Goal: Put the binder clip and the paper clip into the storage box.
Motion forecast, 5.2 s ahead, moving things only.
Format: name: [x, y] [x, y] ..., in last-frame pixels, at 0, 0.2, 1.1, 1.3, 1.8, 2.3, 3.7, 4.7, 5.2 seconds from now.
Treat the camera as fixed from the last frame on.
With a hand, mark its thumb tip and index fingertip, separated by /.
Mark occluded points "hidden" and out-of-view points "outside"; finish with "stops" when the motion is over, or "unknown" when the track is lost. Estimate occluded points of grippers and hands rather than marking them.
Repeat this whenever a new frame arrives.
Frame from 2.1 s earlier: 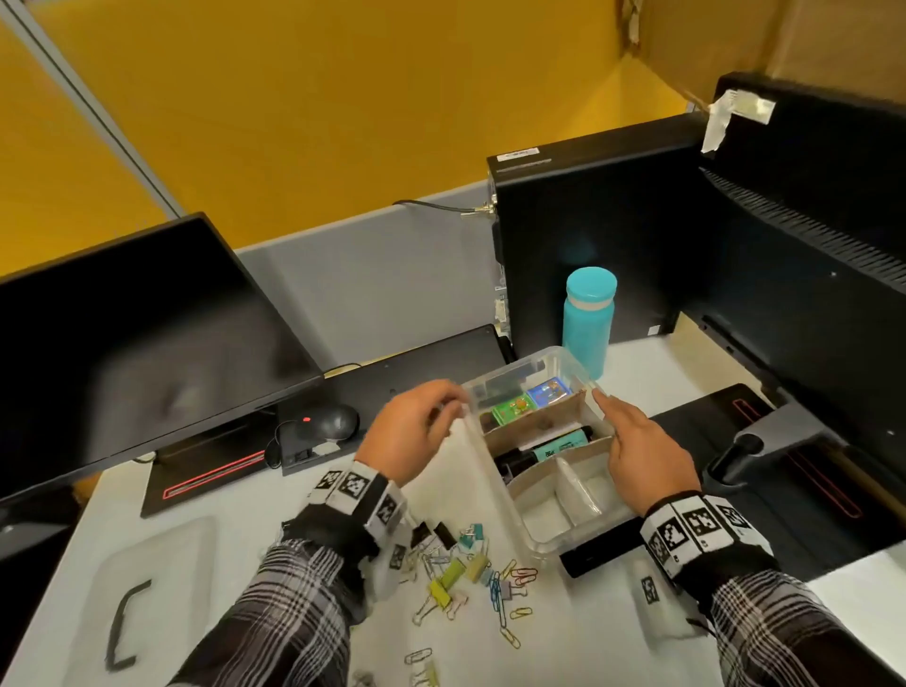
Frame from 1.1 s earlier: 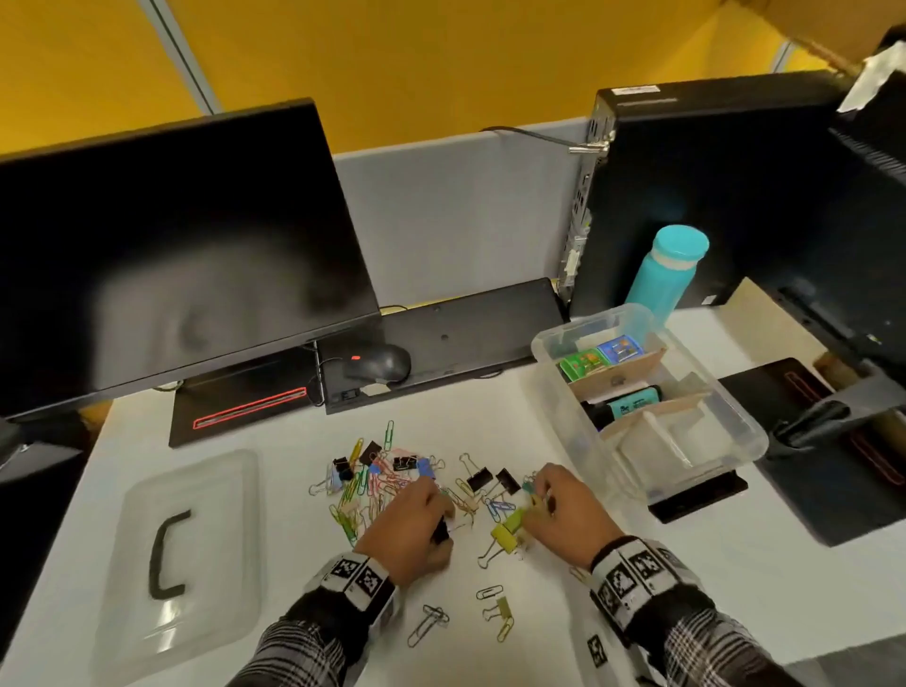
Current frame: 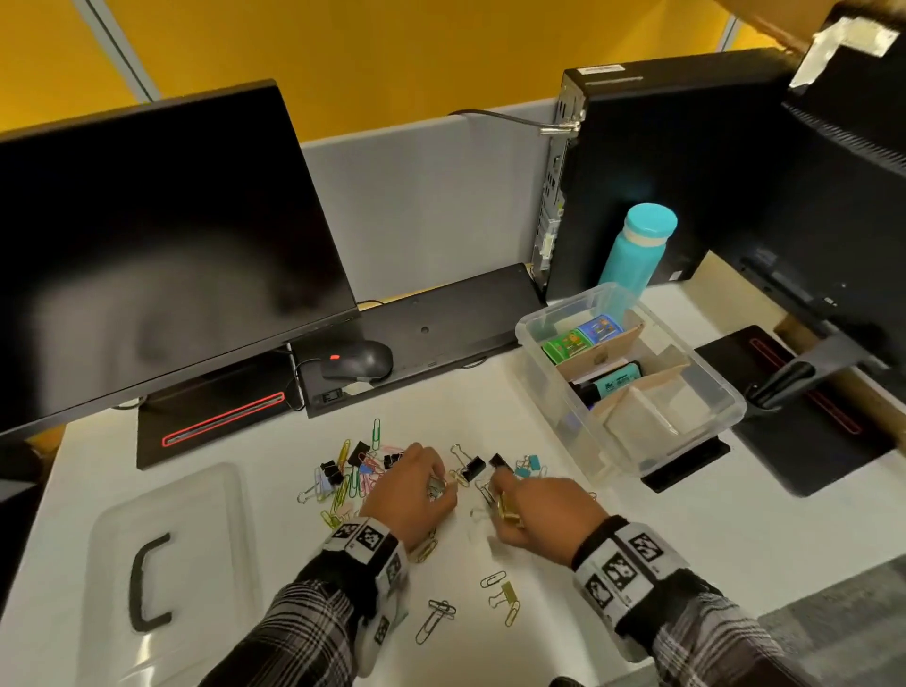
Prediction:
yellow binder clip: [505, 506] [581, 414] hidden hidden hidden [610, 437] stops
lime green binder clip: [512, 505] [512, 505] [512, 505] [512, 505] [512, 505] [512, 505] [509, 518] [504, 451] [501, 410]
left hand: [458, 480]/[443, 476] [443, 473]/[430, 469] [637, 427]/[631, 390] [642, 432]/[642, 394] [475, 469]/[485, 435] [466, 483]/[470, 461] [516, 526]/[521, 491] [433, 459]/[428, 454] [528, 404]/[528, 408]
right hand: [491, 516]/[493, 487] [562, 428]/[574, 404] [690, 386]/[697, 351] [687, 387]/[696, 352] [563, 445]/[540, 413] [508, 478]/[487, 460] [528, 475]/[533, 462] [619, 401]/[615, 403] [681, 389]/[698, 354]

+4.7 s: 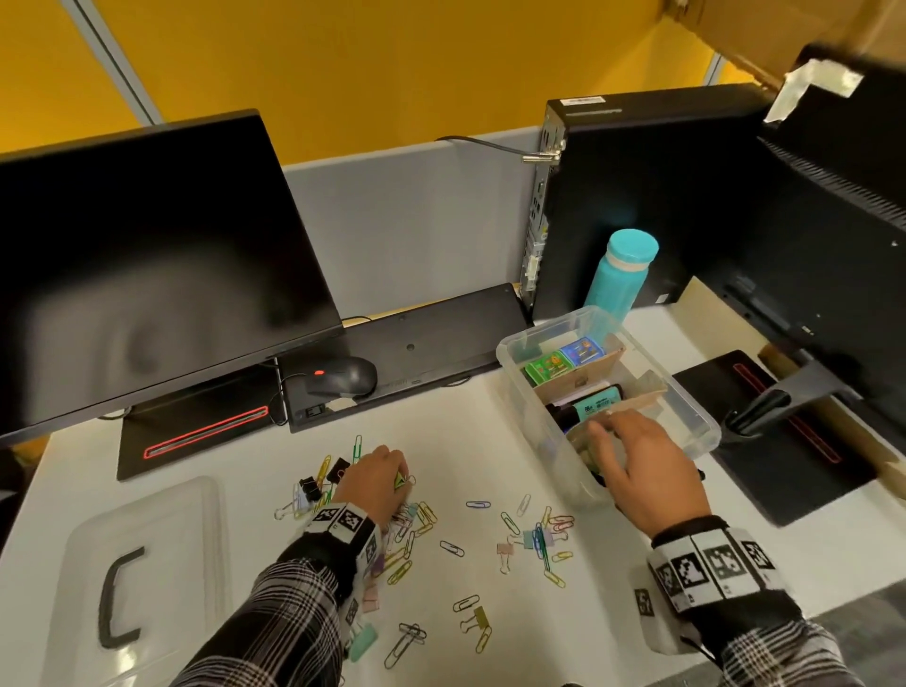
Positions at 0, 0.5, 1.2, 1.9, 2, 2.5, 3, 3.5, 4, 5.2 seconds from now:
lime green binder clip: [481, 473] [478, 432] hidden hidden hidden hidden hidden hidden hidden hidden
olive binder clip: [480, 618] [480, 618] [480, 618] [480, 618] [480, 618] [480, 618] [480, 617] [456, 575] hidden hidden
purple binder clip: [369, 562] [369, 562] [369, 562] [369, 562] [369, 562] [369, 562] [369, 562] [369, 562] [369, 562] [392, 522]
small teal binder clip: [531, 540] [531, 540] [531, 540] [531, 540] [531, 540] [525, 539] [510, 527] [496, 514] [481, 501] hidden
left hand: [411, 478]/[407, 472] [501, 427]/[501, 431] [633, 454]/[631, 440] [520, 551]/[493, 531] [509, 546]/[491, 533] [464, 539]/[464, 540] [485, 628]/[487, 591] [462, 584]/[470, 561] [324, 515]/[332, 525] [401, 524]/[400, 512]
right hand: [591, 427]/[589, 427] [657, 415]/[675, 380] [668, 417]/[675, 383] [551, 544]/[539, 519] [554, 556]/[542, 533] [526, 513]/[525, 526] [519, 541]/[518, 530] [509, 528]/[505, 503] [463, 474]/[463, 487] [578, 431]/[578, 443]

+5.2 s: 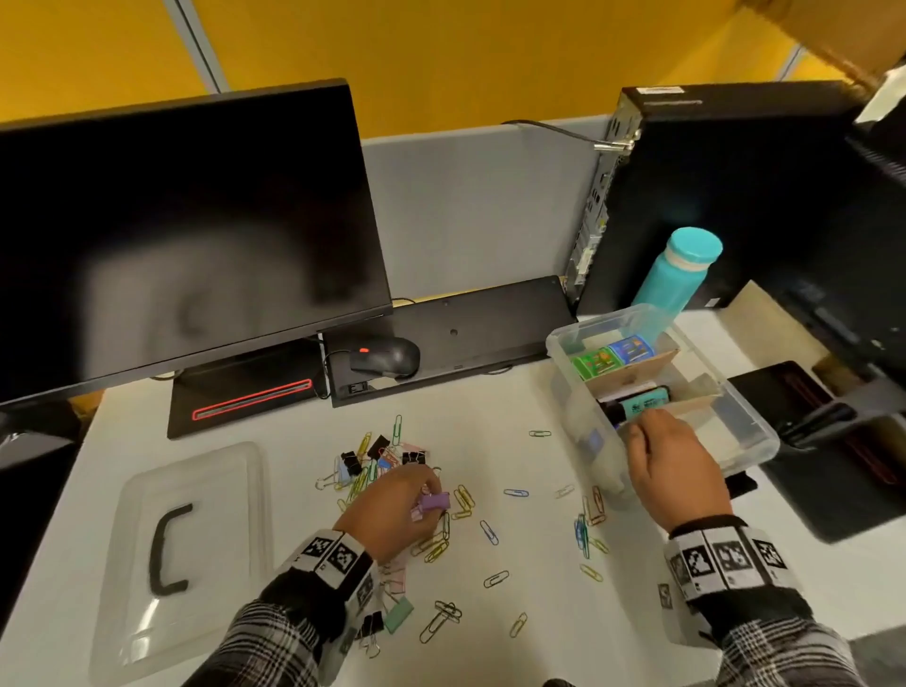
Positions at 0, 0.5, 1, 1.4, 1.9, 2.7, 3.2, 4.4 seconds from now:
purple binder clip: [435, 501] [556, 467] [669, 457] [659, 470] stops
black binder clip: [413, 458] [413, 458] [413, 458] [413, 458] [412, 458] [465, 458] [466, 463] hidden
left hand: [444, 504]/[442, 492] [565, 473]/[563, 454] [659, 456]/[661, 437] [592, 425]/[587, 414] [377, 548]/[387, 502] [387, 521]/[385, 501] [379, 515]/[370, 499] [402, 581]/[400, 549]
right hand: [631, 427]/[630, 440] [713, 412]/[723, 384] [718, 417]/[716, 390] [700, 413]/[712, 383] [423, 477]/[413, 459] [472, 458]/[465, 455] [474, 491]/[468, 479] [434, 641]/[430, 595]

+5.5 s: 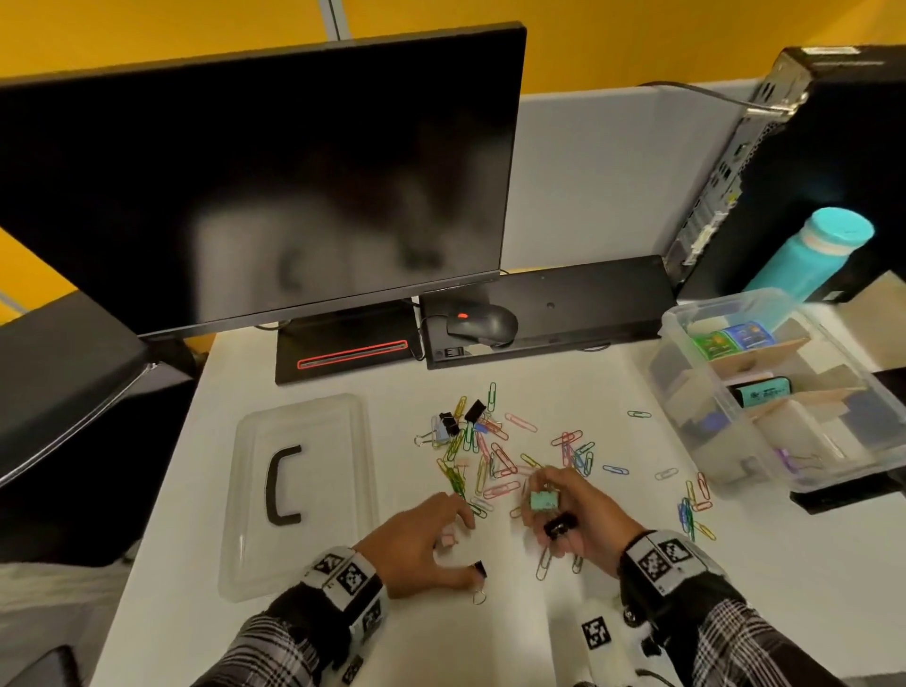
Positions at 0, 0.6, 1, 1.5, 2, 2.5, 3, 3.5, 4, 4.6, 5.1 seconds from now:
black binder clip: [478, 571] [453, 574] [436, 515] [507, 412] [613, 439] hidden hidden hidden hidden hidden hidden
black binder clip: [476, 411] [475, 410] [471, 393] [754, 368] hidden hidden hidden hidden hidden hidden hidden
left hand: [483, 577]/[476, 529] [468, 602]/[463, 550] [460, 530]/[439, 501] [539, 419]/[513, 408] [660, 449]/[623, 435] [796, 429]/[790, 411] [790, 446]/[806, 429] [524, 420]/[523, 405] [456, 442]/[446, 397] [439, 439]/[437, 416] [405, 408]/[416, 399]
right hand: [536, 475]/[534, 491] [467, 418]/[489, 400] [466, 400]/[475, 388] [729, 383]/[760, 356] [809, 399]/[801, 409] [875, 397]/[870, 362] [864, 401]/[864, 368] [709, 380]/[696, 344] [486, 428]/[470, 414] [521, 430]/[523, 420] [496, 437]/[497, 441]

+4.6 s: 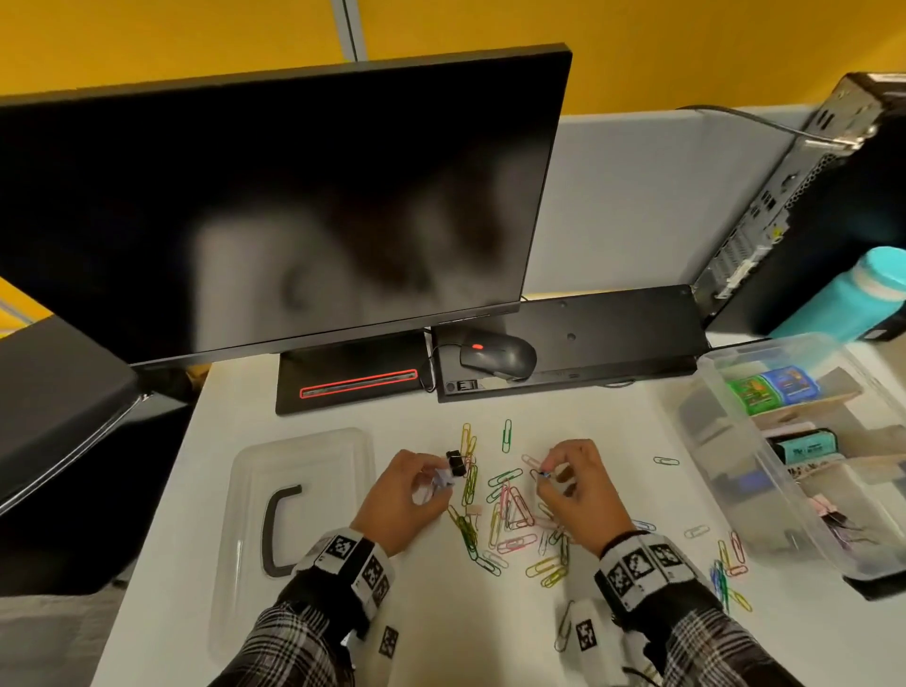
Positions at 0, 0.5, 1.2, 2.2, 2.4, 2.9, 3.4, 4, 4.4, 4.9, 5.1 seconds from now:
black binder clip: [456, 463] [456, 463] [438, 468] [620, 518] [699, 514] hidden hidden hidden hidden hidden hidden
bunch of colored paper clips: [510, 517] [510, 517] [510, 517] [510, 517] [510, 517] [510, 517] [510, 517] [510, 517] [510, 517] [531, 513] [541, 526]
left hand: [450, 486]/[448, 460] [415, 449]/[426, 440] [449, 478]/[439, 462] [635, 535]/[625, 506] [717, 530]/[714, 505] [837, 509]/[866, 479] [695, 494]/[703, 480] [624, 617]/[613, 594] [647, 637]/[637, 615] [597, 586]/[590, 576] outside/[664, 665]
right hand: [540, 478]/[543, 469] [513, 487]/[514, 492] [500, 490]/[505, 499] outside/[868, 477] outside outside [820, 576]/[781, 511] [684, 636]/[675, 574] [704, 588]/[699, 541] [622, 553]/[611, 530] [693, 594]/[698, 571]

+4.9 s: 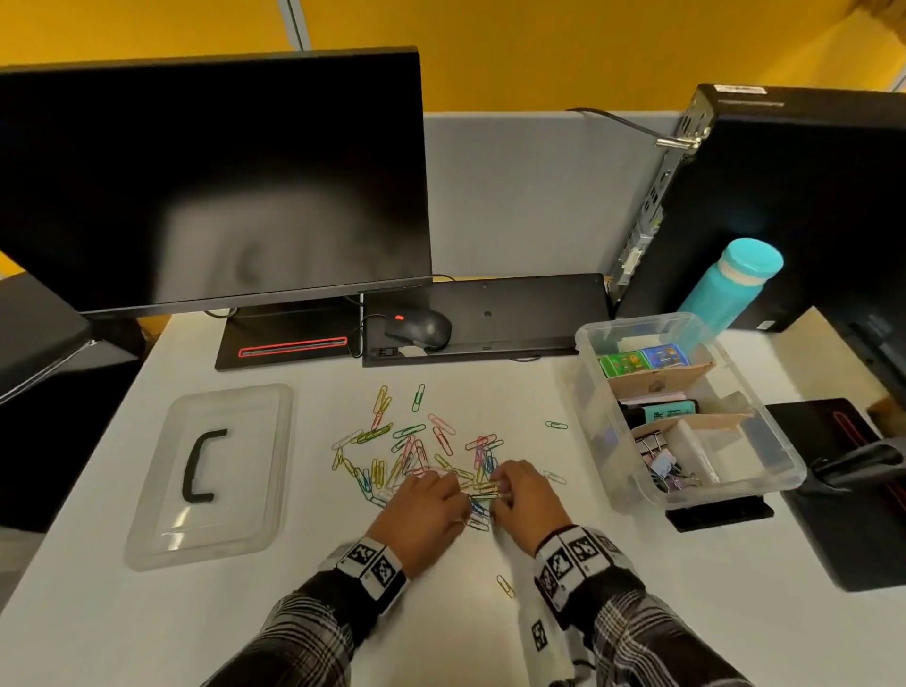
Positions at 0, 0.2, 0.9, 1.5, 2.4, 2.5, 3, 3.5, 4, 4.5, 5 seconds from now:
bunch of colored paper clips: [422, 459] [429, 470] [429, 470] [438, 468] [432, 477] [439, 476] [424, 479] [427, 478] [447, 478] [500, 475] [690, 432]
left hand: [465, 519]/[465, 513] [478, 606]/[511, 586] [411, 599]/[430, 530] [407, 481]/[385, 427] [412, 440]/[428, 416] [411, 437]/[424, 406] [382, 527]/[372, 442] [424, 491]/[433, 452] [421, 472]/[419, 465] [451, 476]/[442, 471] [465, 473]/[463, 468]
right hand: [496, 496]/[491, 477] [554, 533]/[560, 514] [523, 490]/[549, 449] [497, 438]/[538, 413] [450, 458]/[448, 444] [454, 468]/[470, 443] [433, 539]/[478, 447] [439, 487]/[439, 466] [477, 478]/[465, 470] [518, 474]/[502, 465] [691, 429]/[673, 408]

